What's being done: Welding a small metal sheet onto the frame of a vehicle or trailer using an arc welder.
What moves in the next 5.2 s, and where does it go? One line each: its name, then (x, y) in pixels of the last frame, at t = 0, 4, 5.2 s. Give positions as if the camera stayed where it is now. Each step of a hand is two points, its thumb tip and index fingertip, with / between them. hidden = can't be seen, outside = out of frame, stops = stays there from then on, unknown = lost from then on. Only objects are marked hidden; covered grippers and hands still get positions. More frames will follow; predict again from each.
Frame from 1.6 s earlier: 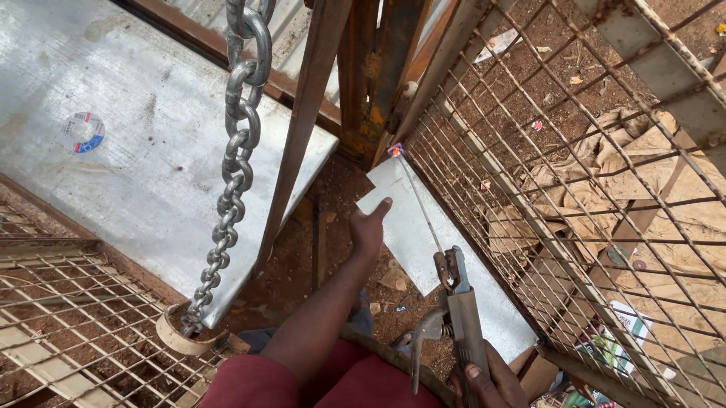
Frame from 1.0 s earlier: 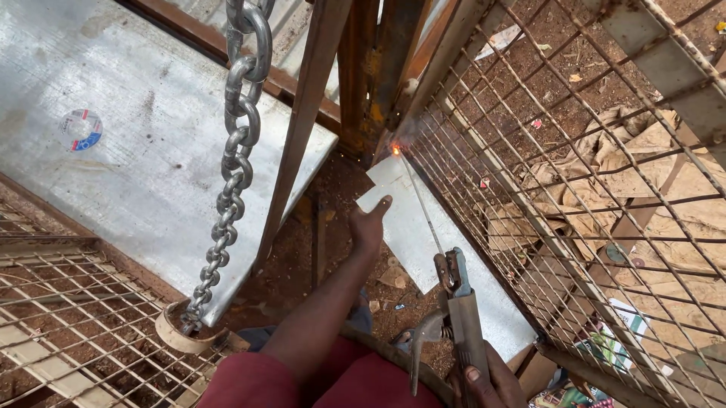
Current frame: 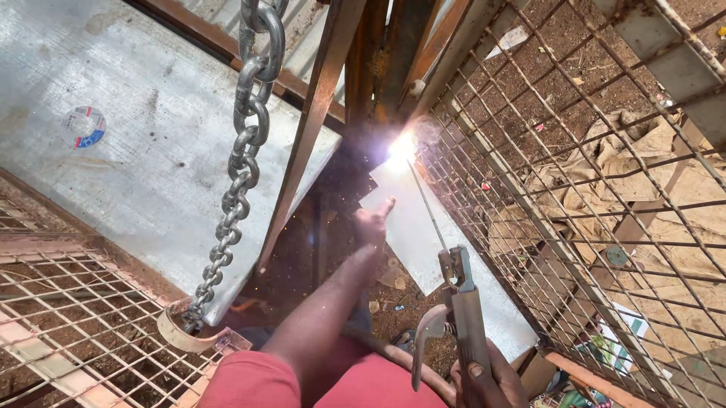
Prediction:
welding electrode holder with rod: (466, 313) (617, 389) (536, 308)
left hand: (392, 200)/(387, 196) outside outside
right hand: (474, 356)/(468, 339) outside (556, 351)/(532, 339)

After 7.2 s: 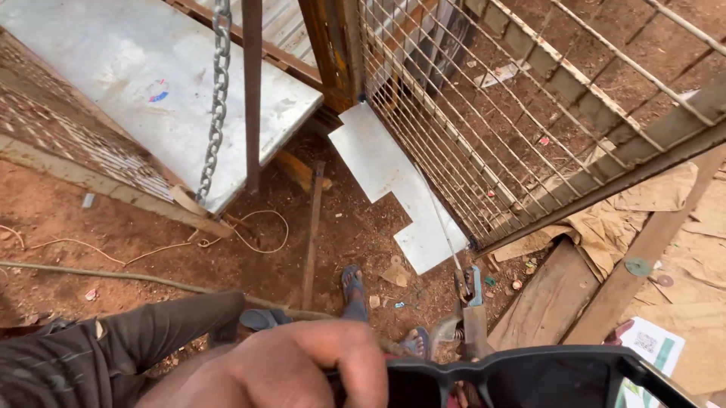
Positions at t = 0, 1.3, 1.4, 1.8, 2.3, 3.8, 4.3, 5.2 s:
welding electrode holder with rod: (473, 320) (520, 287) (513, 287) (469, 256) (460, 235) (439, 218) stops
left hand: outside (353, 161)/(349, 149) (345, 155)/(339, 157) (374, 146)/(360, 156) (374, 145)/(354, 153) (371, 144)/(351, 152) (374, 144)/(345, 153) (372, 144)/(344, 153)
right hand: (460, 347)/(450, 331) (534, 347)/(510, 306) (528, 342)/(516, 312) (475, 303)/(478, 289) (466, 275)/(465, 264) (443, 248)/(440, 241) stops

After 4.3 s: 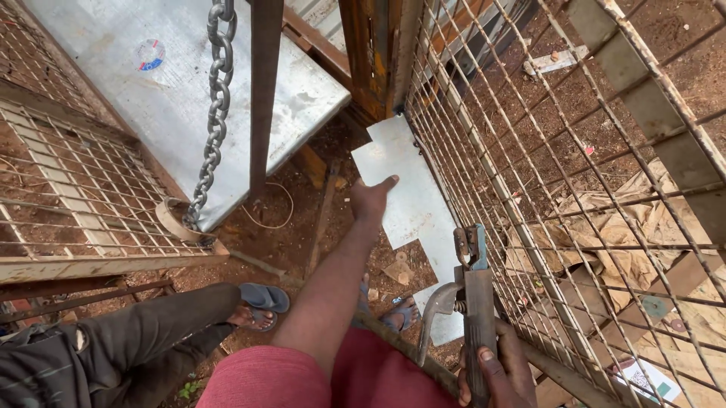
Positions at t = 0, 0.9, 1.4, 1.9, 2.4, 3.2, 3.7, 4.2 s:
welding electrode holder with rod: (476, 292) (475, 285) (474, 284) (483, 282) (460, 287) (471, 282) stops
left hand: (398, 176)/(360, 180) (395, 177)/(359, 180) (395, 178)/(359, 181) (395, 175)/(360, 178) (393, 175)/(372, 178) (393, 175)/(363, 178) (394, 174)/(376, 175) (395, 173)/(358, 177)
right hand: (482, 340)/(477, 318) (481, 332)/(473, 313) (480, 332)/(473, 313) (490, 331)/(479, 309) (466, 336)/(466, 311) (477, 329)/(470, 310) stops

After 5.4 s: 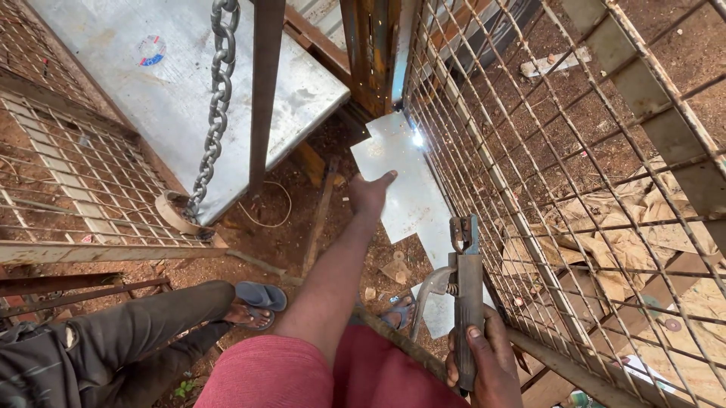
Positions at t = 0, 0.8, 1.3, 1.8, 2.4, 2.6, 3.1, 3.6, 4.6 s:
welding electrode holder with rod: (467, 279) (507, 330) (511, 367) (514, 398) (520, 369) (520, 362) (525, 364) (537, 366) (534, 365)
small notched metal sheet: (420, 214) (423, 214) (416, 217) (415, 219) (439, 229) stops
left hand: (397, 173)/(359, 176) (395, 171)/(360, 174) (392, 170)/(366, 170) (391, 175)/(362, 170) (419, 231)/(409, 233) (423, 233)/(409, 234) (424, 238)/(413, 241) (424, 237)/(414, 242) (425, 236)/(408, 245)
right hand: (472, 327)/(466, 305) (504, 390)/(505, 353) unknown

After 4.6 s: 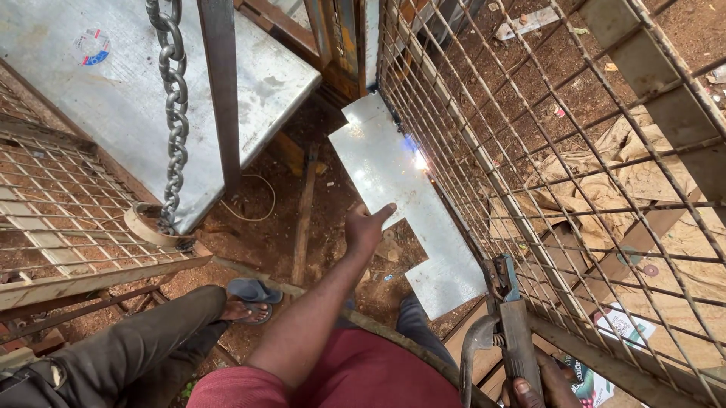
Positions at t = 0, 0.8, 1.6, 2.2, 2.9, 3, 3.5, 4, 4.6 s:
welding electrode holder with rod: (513, 320) (512, 318) (507, 319) (505, 319) outside outside (581, 371) (590, 378) (583, 376)
small notched metal sheet: (410, 201) (408, 201) (407, 201) (407, 201) (413, 201) (415, 202) (433, 206) (432, 221) (432, 222)
left hand: (393, 208)/(377, 219) (392, 208)/(376, 219) (391, 208)/(374, 220) (391, 208)/(375, 220) (395, 208)/(368, 204) (395, 208)/(368, 203) (451, 277)/(439, 274) (465, 292)/(429, 283) (464, 295)/(435, 287)
right hand: (521, 376)/(523, 348) (519, 372)/(521, 347) (513, 372)/(517, 346) (510, 370)/(516, 345) outside outside outside/(601, 403) outside/(605, 400) outside/(601, 399)

